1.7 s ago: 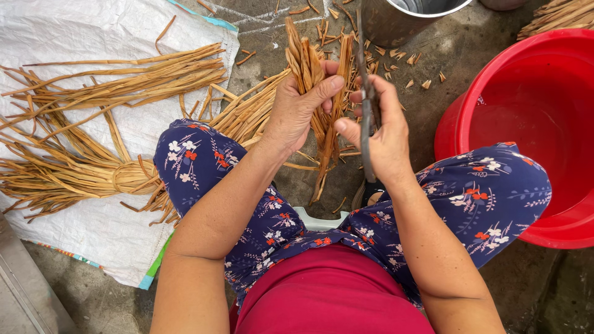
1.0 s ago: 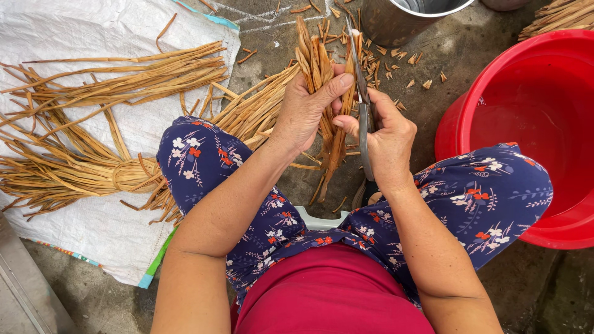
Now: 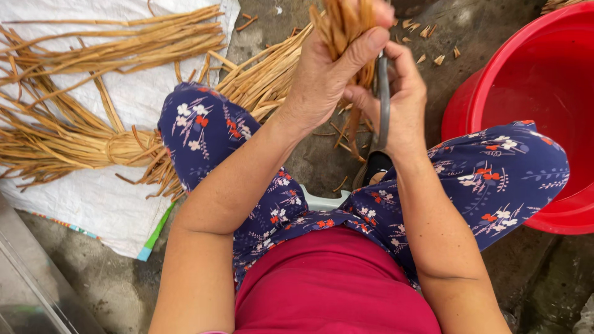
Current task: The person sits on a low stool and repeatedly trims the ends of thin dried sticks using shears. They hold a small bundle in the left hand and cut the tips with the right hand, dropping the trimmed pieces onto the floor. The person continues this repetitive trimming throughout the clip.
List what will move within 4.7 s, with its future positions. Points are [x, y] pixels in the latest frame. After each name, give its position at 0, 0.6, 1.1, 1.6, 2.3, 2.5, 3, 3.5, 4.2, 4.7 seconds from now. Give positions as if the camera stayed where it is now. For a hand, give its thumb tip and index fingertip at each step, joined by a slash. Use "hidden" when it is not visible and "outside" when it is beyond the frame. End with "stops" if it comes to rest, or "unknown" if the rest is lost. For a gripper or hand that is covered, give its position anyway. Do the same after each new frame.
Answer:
metal shears: [382, 70] [464, 43] [475, 129] [473, 115] [470, 95] [473, 79] [452, 74] [466, 100] outside outside
small bundle of dried sticks: [351, 56] hidden hidden [137, 30] hidden hidden hidden hidden hidden hidden
small bundle of dried sticks: hidden hidden hidden hidden [272, 78] [266, 68] [263, 78] [264, 66] [345, 70] [336, 50]
right hand: [340, 89]/[371, 43] [429, 64]/[451, 41] [480, 92]/[471, 84] unknown

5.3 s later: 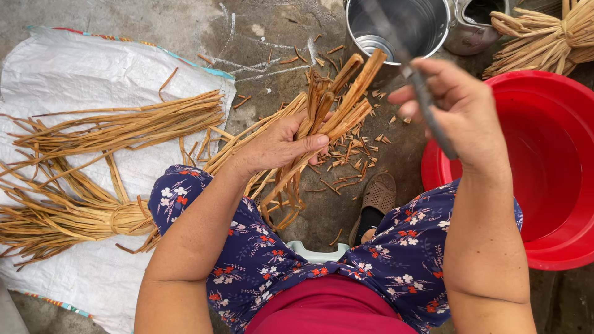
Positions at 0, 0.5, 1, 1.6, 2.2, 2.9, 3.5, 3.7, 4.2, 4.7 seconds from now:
metal shears: [415, 79] [403, 101] [393, 80] [383, 89] [345, 115] [343, 119] [386, 106] [395, 99] [402, 87] [382, 97]
small bundle of dried sticks: [314, 130] [319, 135] [325, 138] [331, 125] [308, 128] [310, 126] [318, 132] [328, 137] [330, 144] [320, 141]
left hand: [326, 137]/[335, 121] [330, 142]/[335, 137] [341, 142]/[346, 132] [348, 137]/[344, 122] [322, 110]/[322, 104] [322, 109]/[321, 106] [333, 119]/[340, 118] [347, 134]/[350, 134] [333, 129]/[349, 135] [340, 130]/[339, 118]
right hand: [402, 110]/[406, 68] [398, 132]/[396, 82] [366, 110]/[383, 72] [352, 119]/[374, 80] [322, 155]/[348, 107] [323, 145]/[335, 118] [350, 125]/[365, 104] [355, 118]/[375, 96] [365, 115]/[376, 86] [350, 121]/[361, 96]

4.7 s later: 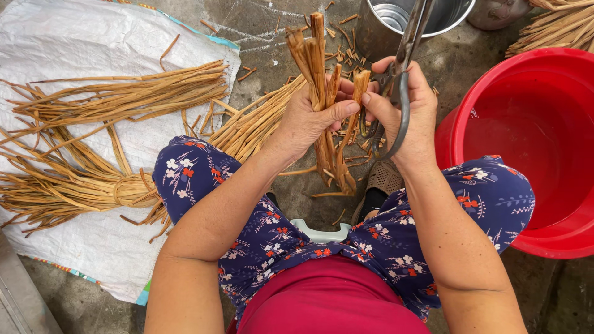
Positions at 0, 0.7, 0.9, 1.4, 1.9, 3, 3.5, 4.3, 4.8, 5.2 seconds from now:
metal shears: [400, 70] [349, 98] [349, 99] [369, 93] [380, 87] [420, 65] [409, 66] [351, 95] [359, 95] [378, 90]
small bundle of dried sticks: [329, 116] [313, 102] [313, 103] [318, 104] [334, 114] [316, 107] [318, 108] [319, 107] [322, 108] [330, 120]
left hand: [352, 105]/[351, 92] [324, 79]/[322, 74] [325, 82]/[324, 76] [335, 87]/[336, 84] [357, 115]/[360, 113] [325, 76]/[330, 83] [343, 92]/[350, 93] [332, 84]/[335, 80] [333, 86]/[337, 82] [349, 105]/[345, 87]
right hand: [363, 96]/[376, 67] [325, 134]/[349, 88] [324, 135]/[349, 92] [341, 117]/[357, 90] [354, 107]/[370, 79] [379, 92]/[398, 60] [371, 92]/[388, 60] [324, 129]/[350, 88] [337, 116]/[349, 96] [345, 113]/[363, 85]

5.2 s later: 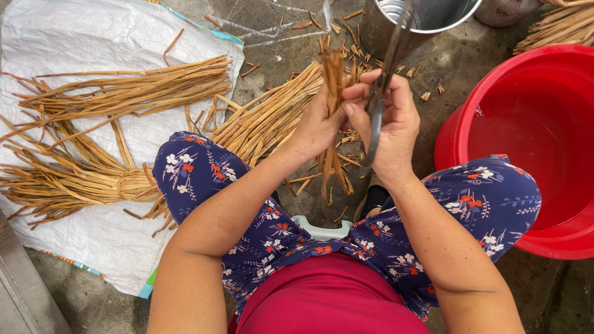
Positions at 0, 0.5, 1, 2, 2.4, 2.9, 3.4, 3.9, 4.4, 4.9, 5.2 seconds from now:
metal shears: [381, 85] [403, 70] [385, 82] [404, 78] [375, 92] [394, 84] [358, 100] [354, 101] [386, 86] [392, 80] [414, 70]
small bundle of dried sticks: [332, 116] [345, 120] [336, 116] [335, 113] [328, 111] [334, 109] [319, 107] [319, 108] [327, 114] [342, 117] [335, 122]
left hand: [352, 101]/[348, 83] [362, 118]/[364, 93] [353, 99]/[346, 92] [348, 95]/[350, 91] [334, 81]/[339, 70] [348, 99]/[345, 85] [326, 77]/[329, 69] [327, 76]/[328, 74] [337, 83]/[340, 78] [367, 110]/[365, 94] [349, 93]/[353, 97]
right hand: [347, 108]/[366, 80] [368, 93]/[383, 66] [356, 100]/[375, 73] [364, 97]/[385, 69] [345, 115]/[366, 77] [359, 105]/[377, 79] [329, 132]/[357, 87] [327, 128]/[354, 93] [354, 104]/[369, 87] [358, 98]/[374, 72] [379, 97]/[389, 67]

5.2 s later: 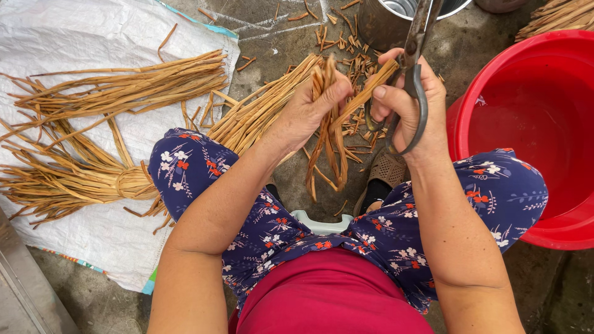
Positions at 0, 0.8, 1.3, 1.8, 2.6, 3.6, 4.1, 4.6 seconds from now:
metal shears: [410, 60] [395, 68] [357, 91] [355, 94] [372, 87] [439, 93] [464, 132] [484, 163]
small bundle of dried sticks: [330, 116] [330, 112] [319, 101] [322, 106] [342, 89] hidden [74, 54] [156, 76]
left hand: [345, 86]/[348, 90] [354, 98]/[354, 91] [331, 71]/[331, 66] [336, 72]/[335, 70] [357, 68]/[357, 49] unknown
right hand: [374, 89]/[384, 58] [361, 90]/[378, 63] [329, 122]/[356, 81] [332, 118]/[350, 91] [331, 104]/[356, 66] [452, 63]/[438, 67] unknown

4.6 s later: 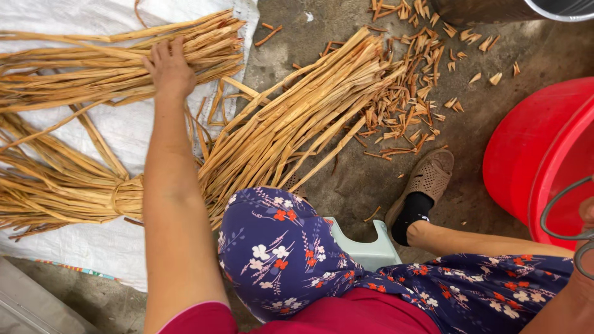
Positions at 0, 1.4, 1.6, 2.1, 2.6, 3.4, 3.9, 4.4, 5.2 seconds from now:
metal shears: [575, 223] outside outside outside outside [566, 215] [545, 225] [522, 207] outside
small bundle of dried sticks: hidden [444, 195] [526, 276] [523, 258] [518, 261] [470, 212] [470, 213] [471, 210] [541, 225]
left hand: [191, 68]/[180, 19] [428, 235]/[424, 201] [517, 303]/[520, 248] [534, 248]/[521, 217] [536, 245]/[534, 207] [509, 202]/[510, 168] [514, 200]/[510, 172] [513, 202]/[511, 178] [538, 241]/[550, 179]
right hand: outside/[579, 215] outside outside outside outside [495, 257]/[569, 189] [468, 259]/[554, 211] [474, 231]/[513, 191] [548, 235]/outside

